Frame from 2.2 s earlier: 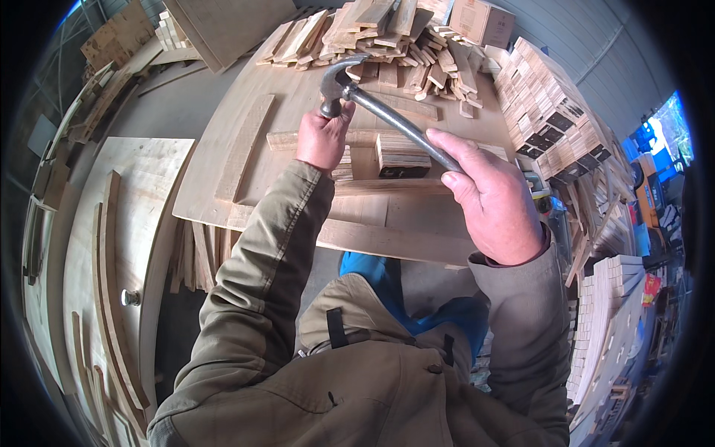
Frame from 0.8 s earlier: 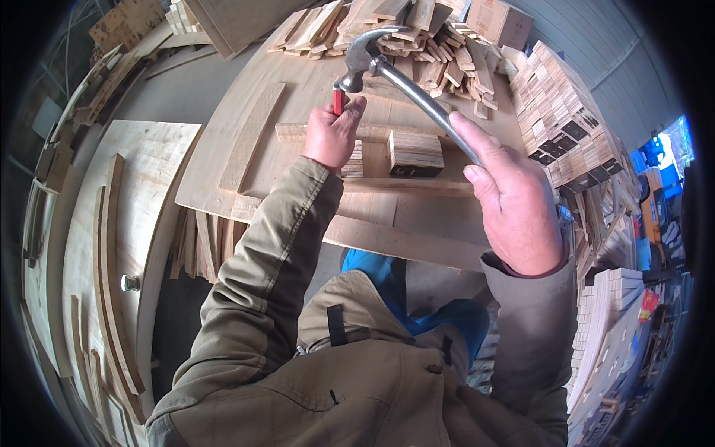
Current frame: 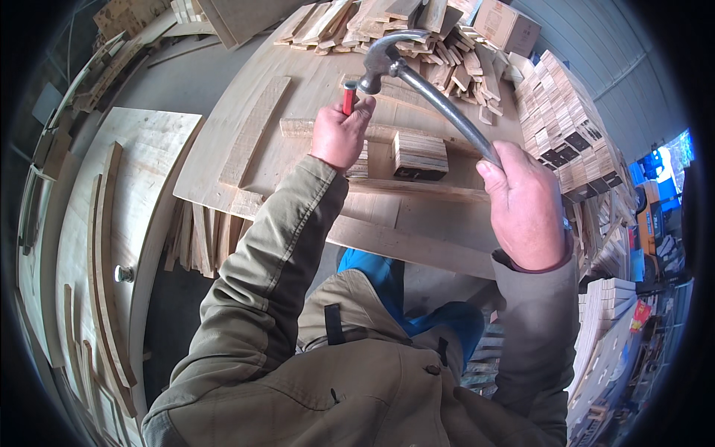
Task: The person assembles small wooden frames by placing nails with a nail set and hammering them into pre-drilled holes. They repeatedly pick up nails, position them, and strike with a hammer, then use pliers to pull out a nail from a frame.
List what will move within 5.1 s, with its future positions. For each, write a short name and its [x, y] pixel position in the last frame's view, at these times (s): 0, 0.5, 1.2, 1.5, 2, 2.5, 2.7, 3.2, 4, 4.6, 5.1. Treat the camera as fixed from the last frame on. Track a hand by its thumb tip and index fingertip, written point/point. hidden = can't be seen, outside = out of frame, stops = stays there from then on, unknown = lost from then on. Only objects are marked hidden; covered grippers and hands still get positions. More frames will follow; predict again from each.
steel claw hammer: [438, 101] [595, 42] [438, 103] [652, 94] [485, 45] [650, 95] [414, 101] [497, 62] [421, 105] [428, 101] [444, 101]
red chisel: [347, 103] [351, 105] [349, 108] [352, 106] [348, 108] [348, 107] [346, 114] [347, 110] [347, 115] stops
right hand: [497, 154]/[503, 143] [590, 110]/[580, 113] [481, 160]/[494, 157] [635, 97]/[600, 115] [504, 119]/[518, 148] [616, 82]/[592, 109] [467, 151]/[492, 166] [528, 121]/[536, 144] [470, 161]/[490, 167] [469, 158]/[489, 167] [485, 159]/[501, 168]

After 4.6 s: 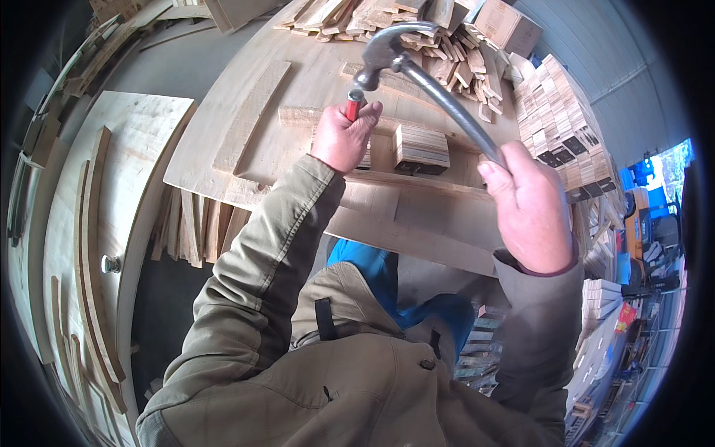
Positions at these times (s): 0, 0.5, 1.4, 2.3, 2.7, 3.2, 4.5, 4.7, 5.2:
steel claw hammer: [445, 98] [461, 100] [480, 159] [456, 211] [429, 179] [387, 168] [428, 134] [445, 122] [415, 142]
red chisel: [352, 111] [350, 106] [347, 108] [371, 159] [377, 166] hidden hidden hidden hidden
left hand: [379, 106]/[357, 130] [377, 102]/[364, 127] [382, 108]/[356, 129] [378, 89]/[365, 125] [378, 116]/[364, 152] [367, 140]/[354, 173] [366, 136]/[351, 168] [369, 150]/[351, 178] [368, 172]/[350, 196]
right hand: [484, 161]/[502, 171] [499, 163]/[512, 173] [490, 216]/[496, 224] [459, 250]/[460, 258] [446, 221]/[446, 219] [409, 206]/[412, 204] [436, 189]/[436, 181] [438, 193]/[442, 180] [427, 199]/[431, 187]

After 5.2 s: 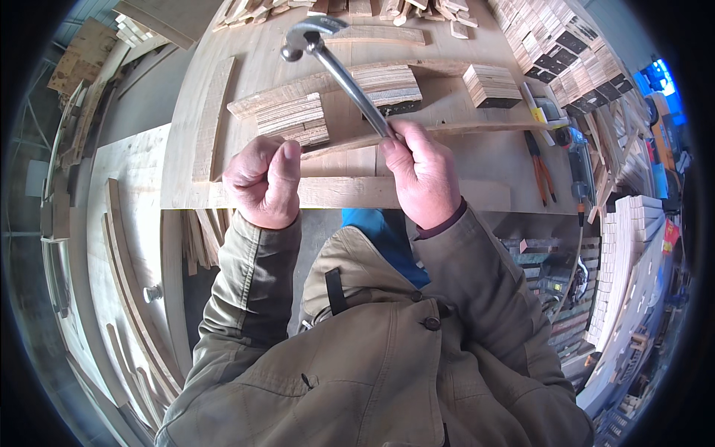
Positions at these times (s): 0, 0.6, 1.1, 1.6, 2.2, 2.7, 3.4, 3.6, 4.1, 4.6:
steel claw hammer: [349, 87] [340, 91] [340, 131] [362, 145] [373, 153] stops
red chisel: hidden [300, 155] [303, 154] [298, 152] [253, 150] [249, 149] [235, 158] [236, 161] [238, 161] [233, 150]
long wooden slat with nail holes: [374, 139] [374, 139] [403, 136] [409, 134] [428, 135] [421, 137] [420, 135] [421, 136] [421, 138] [415, 136]
left hand: [287, 143]/[283, 173] [290, 158]/[289, 181] [319, 170]/[311, 192] [292, 157]/[288, 182] [195, 112]/[194, 162] [205, 93]/[203, 141] [179, 108]/[184, 158] [172, 111]/[179, 162] [172, 112]/[182, 163] [169, 95]/[175, 143]
right hand: [385, 145]/[388, 130] [379, 146]/[382, 132] [375, 164]/[377, 153] [392, 182]/[395, 172] [396, 188]/[399, 178] stops

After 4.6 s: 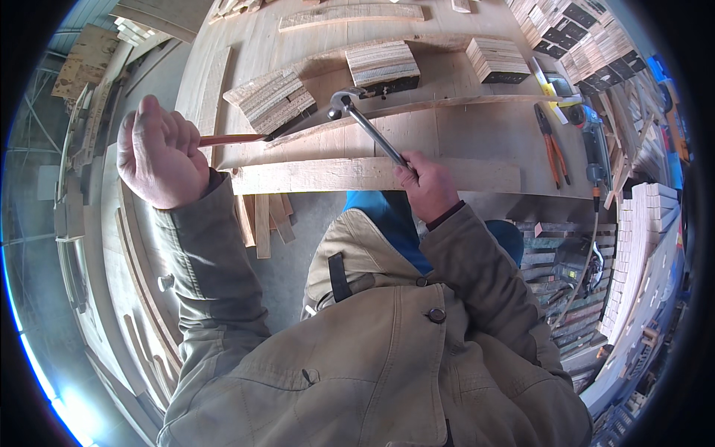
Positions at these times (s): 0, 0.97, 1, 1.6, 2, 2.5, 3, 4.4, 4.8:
red chisel: [214, 140] [256, 168] [256, 169] [257, 169] [266, 160] [269, 160] [255, 179] [233, 117] [233, 110]
left hand: [149, 95]/[158, 139] [222, 196]/[234, 215] [230, 203]/[239, 218] [247, 194]/[251, 210] [300, 199]/[271, 205] [318, 204]/[283, 209] [241, 216]/[249, 227] [196, 51]/[194, 84] [202, 37]/[197, 63]

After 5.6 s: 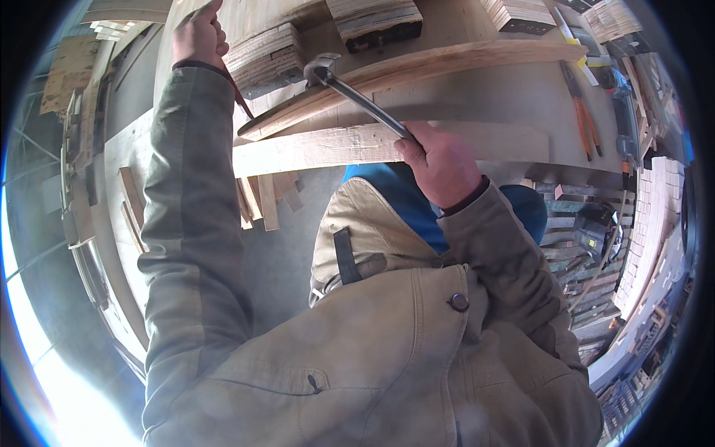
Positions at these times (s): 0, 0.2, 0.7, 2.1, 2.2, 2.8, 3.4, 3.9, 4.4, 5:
steel claw hammer: [360, 101] [359, 105] [356, 105] [526, 188] [520, 198] [511, 194] stops
red chisel: [234, 87] [246, 99] [228, 101] [283, 82] [287, 75] [309, 30] outside outside outside outside
long wooden slat with nail holes: [393, 70] [400, 71] [451, 63] stops
left hand: outside/[211, 15] outside/[226, 14] [204, 17]/[201, 42] [325, 82]/[306, 80] [329, 84]/[307, 70] [339, 29]/[319, 29] unknown
right hand: [399, 142]/[407, 138] [396, 147]/[405, 142] [393, 144]/[400, 139] [517, 224]/[520, 222] [514, 230]/[517, 227] [507, 228]/[512, 228] stops

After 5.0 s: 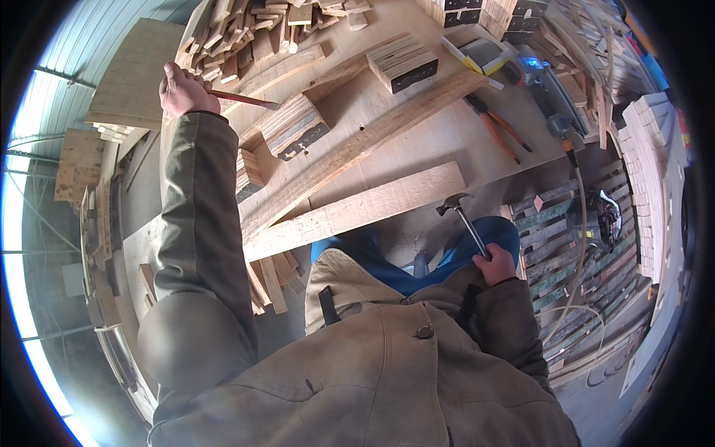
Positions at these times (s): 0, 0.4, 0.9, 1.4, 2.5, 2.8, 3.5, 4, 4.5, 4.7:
steel claw hammer: [469, 227] [470, 228] [479, 236] [489, 152] outside hidden hidden [236, 23] outside [244, 30]
red chisel: [226, 95] [247, 86] [254, 86] [236, 45] [248, 42] [247, 42] [242, 44] [240, 48] [244, 45] [242, 51]
left hand: [168, 63]/[181, 74] [216, 35]/[228, 59] [235, 30]/[243, 56] [246, 27]/[259, 34] [252, 30]/[262, 34] [252, 29]/[263, 36] [248, 34]/[258, 40] [247, 35]/[258, 38] [252, 38]/[260, 37] [250, 42]/[259, 43]
right hand: [476, 257]/[484, 257] [476, 257]/[486, 256] [486, 269]/[492, 264] [499, 219]/[499, 198] [294, 7]/outside unknown

